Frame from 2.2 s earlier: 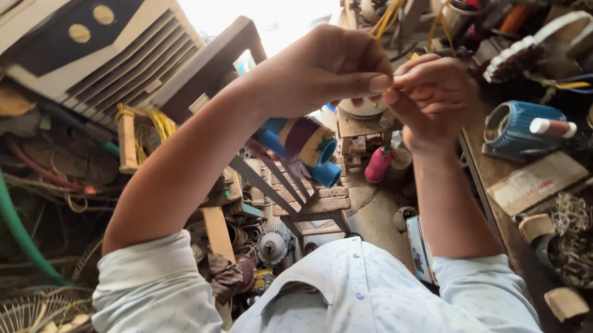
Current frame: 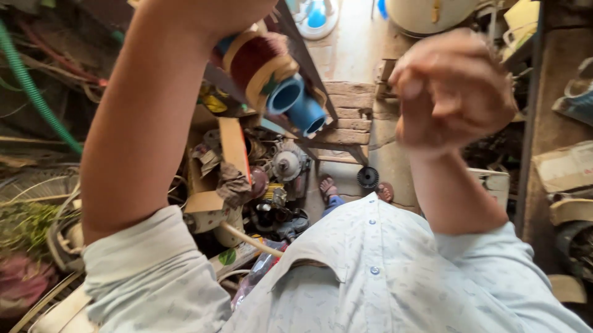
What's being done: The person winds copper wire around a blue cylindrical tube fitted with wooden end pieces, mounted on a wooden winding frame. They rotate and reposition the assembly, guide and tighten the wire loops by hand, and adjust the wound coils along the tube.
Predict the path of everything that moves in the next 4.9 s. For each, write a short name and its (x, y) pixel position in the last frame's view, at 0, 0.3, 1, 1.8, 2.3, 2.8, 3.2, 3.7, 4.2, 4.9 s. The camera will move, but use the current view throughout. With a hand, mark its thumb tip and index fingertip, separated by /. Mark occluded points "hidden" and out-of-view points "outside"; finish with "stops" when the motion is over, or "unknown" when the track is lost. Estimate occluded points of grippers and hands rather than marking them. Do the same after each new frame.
wooden winding frame with blue tubes: (255, 65) (261, 77) (210, 48) (248, 42) stops
thick coil of copper wire: (255, 60) hidden hidden (264, 64) (276, 64) (308, 83) (305, 83) (304, 85) (297, 99) (252, 81)
right hand: (395, 73)/(407, 62) (317, 94)/(331, 86) (264, 59)/(269, 52) (306, 57)/(297, 47) (304, 61)/(301, 50) (343, 114)/(346, 105) (336, 114)/(338, 106) (322, 96)/(332, 97) (328, 97)/(340, 94) (293, 87)/(296, 80)

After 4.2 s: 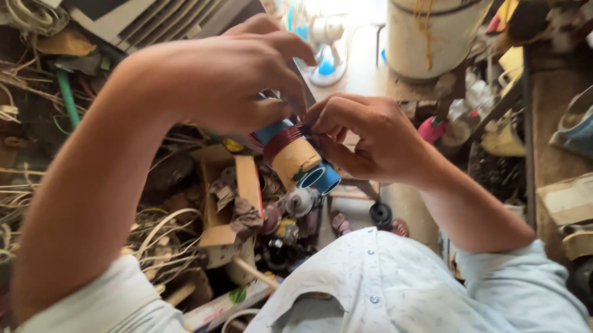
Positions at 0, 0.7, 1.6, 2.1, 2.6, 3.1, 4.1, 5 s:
thick coil of copper wire: (287, 139) (260, 123) hidden hidden hidden hidden hidden hidden
left hand: (283, 114)/(299, 116) (278, 103)/(276, 100) (247, 125)/(248, 121) (251, 127)/(250, 119) (252, 124)/(251, 117) (257, 123)/(255, 122) (253, 120)/(249, 111) (252, 119)/(247, 119)
right hand: (316, 137)/(325, 134) (288, 130)/(289, 124) (265, 138)/(262, 132) (259, 136)/(264, 130) (262, 123)/(266, 112) (271, 127)/(270, 124) (273, 124)/(278, 130) (274, 124)/(277, 121)

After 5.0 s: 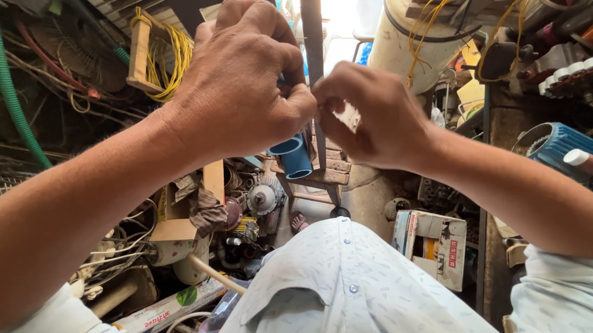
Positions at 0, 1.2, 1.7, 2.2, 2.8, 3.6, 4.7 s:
wooden winding frame with blue tubes: (292, 139) (283, 99) (286, 96) (290, 92) (305, 84) (275, 76) (278, 91)
thick coil of copper wire: hidden (337, 86) (362, 78) (362, 77) (381, 61) (346, 70) hidden
left hand: (300, 95)/(288, 95) (368, 56)/outside (370, 47)/(375, 8) unknown
right hand: (318, 105)/(321, 102) (337, 133)/(357, 108) (371, 105)/(382, 97) (361, 117)/(393, 113) (354, 105)/(389, 101) (342, 104)/(362, 110) (366, 119)/(371, 120)

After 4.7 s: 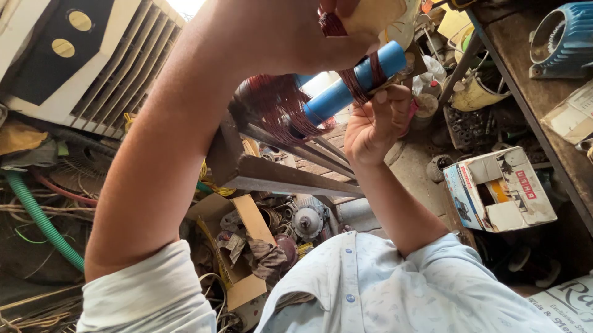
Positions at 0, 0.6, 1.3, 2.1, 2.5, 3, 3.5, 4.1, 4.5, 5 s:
wooden winding frame with blue tubes: (283, 116) (291, 114) (316, 128) (311, 140) (305, 105) (326, 98) (328, 102) (333, 105) (337, 103) (320, 93)
thick coil of copper wire: hidden (329, 97) (367, 136) (380, 100) (387, 82) stops
thin loops of copper wire: (376, 68) (376, 68) (376, 68) (376, 68) (376, 68) (376, 68) (376, 68) (443, 103) (447, 101) (432, 90)
right hand: (380, 97)/(385, 96) (382, 98)/(408, 46) (415, 144)/(453, 111) (391, 128)/(421, 87) (398, 133)/(423, 96) (423, 136)/(450, 94) (471, 87)/(437, 38) (383, 76)/(357, 64) (435, 91)/(424, 77) (433, 106)/(429, 103)

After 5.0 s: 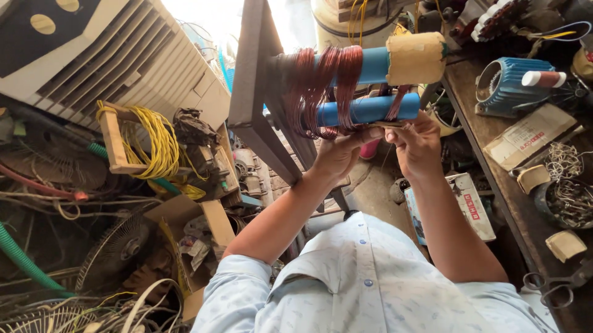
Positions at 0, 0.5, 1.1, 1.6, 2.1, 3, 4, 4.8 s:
wooden winding frame with blue tubes: (301, 97) (313, 98) (320, 96) (320, 96) (319, 90) (315, 94) (318, 91) (328, 75)
thin loops of copper wire: (396, 104) (397, 103) hidden (439, 70) (438, 91) (424, 101) (430, 93) (445, 6)
left hand: (374, 134)/(373, 116) (378, 132)/(374, 105) (387, 140)/(387, 109) (387, 139)/(387, 112) (390, 140)/(382, 104) (386, 142)/(377, 107) (411, 194)/(409, 173) unknown
right hand: (396, 121)/(393, 118) (380, 215)/(382, 213) (459, 68)/(464, 61) (462, 35)/(453, 36) (429, 61)/(428, 71) (395, 194)/(392, 198) (416, 91)/(429, 64) (486, 74)/(487, 81)

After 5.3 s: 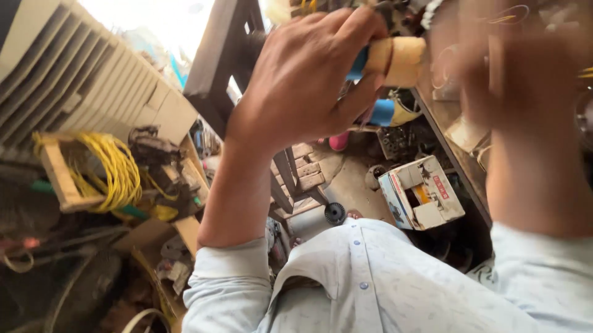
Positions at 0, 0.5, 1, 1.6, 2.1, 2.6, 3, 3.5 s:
wooden winding frame with blue tubes: (283, 93) (274, 91) (273, 101) (276, 94) (272, 92) stops
thin loops of copper wire: (386, 67) (381, 80) (393, 83) (388, 77) (389, 74) (390, 69) (388, 86) (381, 81)
left hand: (371, 72)/(366, 37) (363, 83)/(371, 39) (367, 88)/(374, 47) (366, 83)/(373, 42) (375, 80)/(378, 33) (371, 82)/(376, 35) (373, 96)/(378, 54) (371, 87)/(377, 50)
right hand: (447, 88)/(451, 80) (420, 77)/(426, 56) (438, 63)/(434, 66) (367, 98)/(366, 102) (378, 99)/(366, 98) (360, 140)/(376, 121) (373, 99)/(385, 87) (358, 140)/(371, 102)

